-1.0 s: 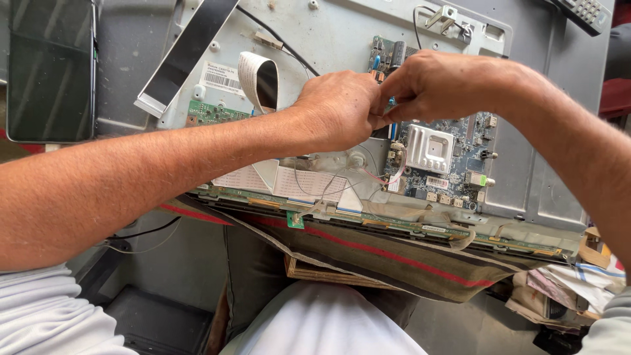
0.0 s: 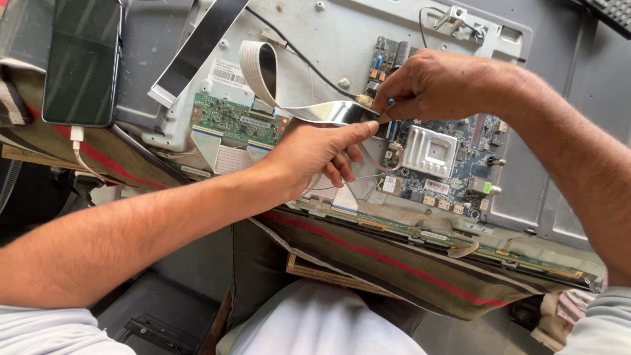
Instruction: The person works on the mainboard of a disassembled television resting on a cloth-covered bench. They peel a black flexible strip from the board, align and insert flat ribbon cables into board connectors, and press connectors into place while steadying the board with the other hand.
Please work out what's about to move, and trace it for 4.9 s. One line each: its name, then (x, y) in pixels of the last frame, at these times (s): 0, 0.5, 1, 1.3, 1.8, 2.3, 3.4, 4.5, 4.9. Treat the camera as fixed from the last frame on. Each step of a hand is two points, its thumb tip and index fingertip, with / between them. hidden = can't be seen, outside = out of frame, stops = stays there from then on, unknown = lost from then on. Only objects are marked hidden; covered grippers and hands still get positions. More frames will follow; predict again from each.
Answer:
white and silver flat ribbon cable: (281, 106) (284, 105) (281, 108) (281, 108) (294, 103) (298, 104) (294, 100) (281, 107) (286, 104)
left hand: (370, 128)/(363, 154) (387, 128)/(371, 154) (393, 127)/(377, 144) (394, 127)/(378, 138) (387, 123)/(377, 125) (381, 122)/(375, 115) (380, 118)/(378, 127) (384, 125)/(367, 112) (384, 123)/(370, 108)
right hand: (382, 118)/(377, 114) (390, 114)/(378, 107) (416, 122)/(410, 112) (416, 125)/(410, 114) (413, 125)/(403, 111) (410, 128)/(401, 112) (411, 129)/(402, 113) (406, 139)/(393, 122) (411, 143)/(390, 125)

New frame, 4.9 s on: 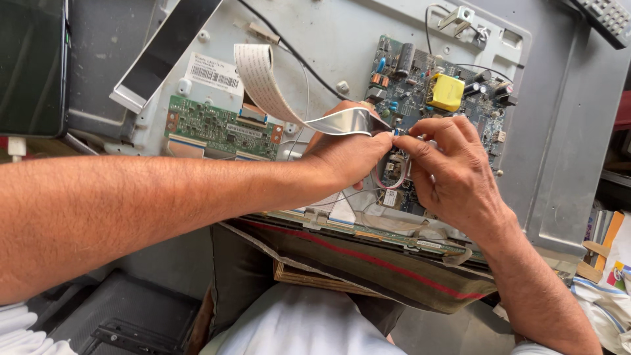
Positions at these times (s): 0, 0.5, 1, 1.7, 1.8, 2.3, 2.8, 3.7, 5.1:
left hand: (389, 136)/(373, 116) (392, 135)/(380, 139) (391, 134)/(376, 125) (390, 138)/(378, 142) (395, 136)/(379, 131) (394, 136)/(379, 134) (394, 133)/(378, 125) (391, 139)/(384, 145) (391, 139)/(379, 134)
right hand: (418, 158)/(398, 140) (418, 147)/(407, 129) stops

